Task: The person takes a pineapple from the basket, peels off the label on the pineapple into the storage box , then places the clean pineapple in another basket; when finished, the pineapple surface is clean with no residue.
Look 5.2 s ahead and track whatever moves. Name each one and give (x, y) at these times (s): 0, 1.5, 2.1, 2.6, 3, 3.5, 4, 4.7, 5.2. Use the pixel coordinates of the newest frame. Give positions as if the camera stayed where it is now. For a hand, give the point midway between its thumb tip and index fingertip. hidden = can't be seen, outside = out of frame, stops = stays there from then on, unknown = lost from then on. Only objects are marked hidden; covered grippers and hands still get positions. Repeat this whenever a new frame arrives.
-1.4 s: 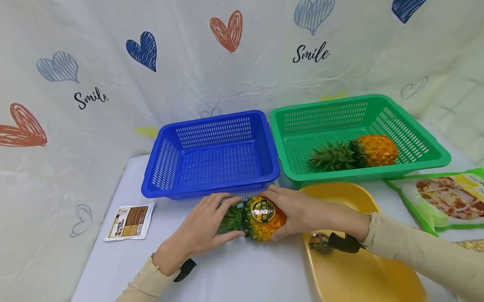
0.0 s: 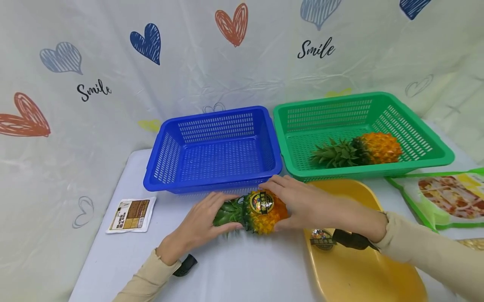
round black and gold sticker label: (262, 202) (262, 199) (274, 199) (319, 204) (338, 211) (341, 211) (345, 221) stops
right hand: (271, 208) (262, 208) (275, 211) (315, 217) (339, 217) (339, 220) (351, 219) (345, 217) (344, 215)

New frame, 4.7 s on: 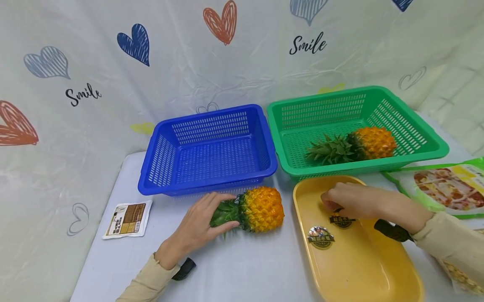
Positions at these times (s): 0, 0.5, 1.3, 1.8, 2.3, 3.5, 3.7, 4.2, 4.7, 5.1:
pineapple with green crown: (250, 211) (251, 210) (251, 211) (251, 210) (252, 211) (250, 218) (250, 219) (250, 219) (251, 218) (254, 221)
left hand: (243, 210) (243, 210) (244, 211) (244, 211) (244, 213) (243, 220) (243, 221) (243, 219) (244, 219) (246, 223)
right hand: (341, 214) (340, 212) (339, 206) (341, 216) (329, 216) (260, 217) (261, 219) (262, 219) (265, 220) (266, 221)

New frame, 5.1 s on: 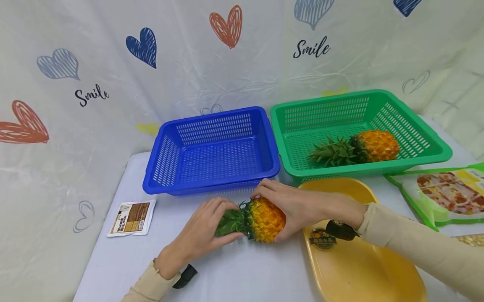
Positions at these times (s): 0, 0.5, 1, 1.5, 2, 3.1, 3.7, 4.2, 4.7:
pineapple with green crown: (256, 221) (255, 221) (254, 221) (259, 220) (301, 189) (355, 106) (336, 111) (332, 117) (329, 120)
left hand: (248, 223) (248, 222) (248, 223) (249, 222) (225, 177) (308, 170) (303, 156) stops
right hand: (268, 221) (266, 220) (266, 222) (270, 221) (316, 194) (375, 108) (351, 112) (347, 117) (344, 119)

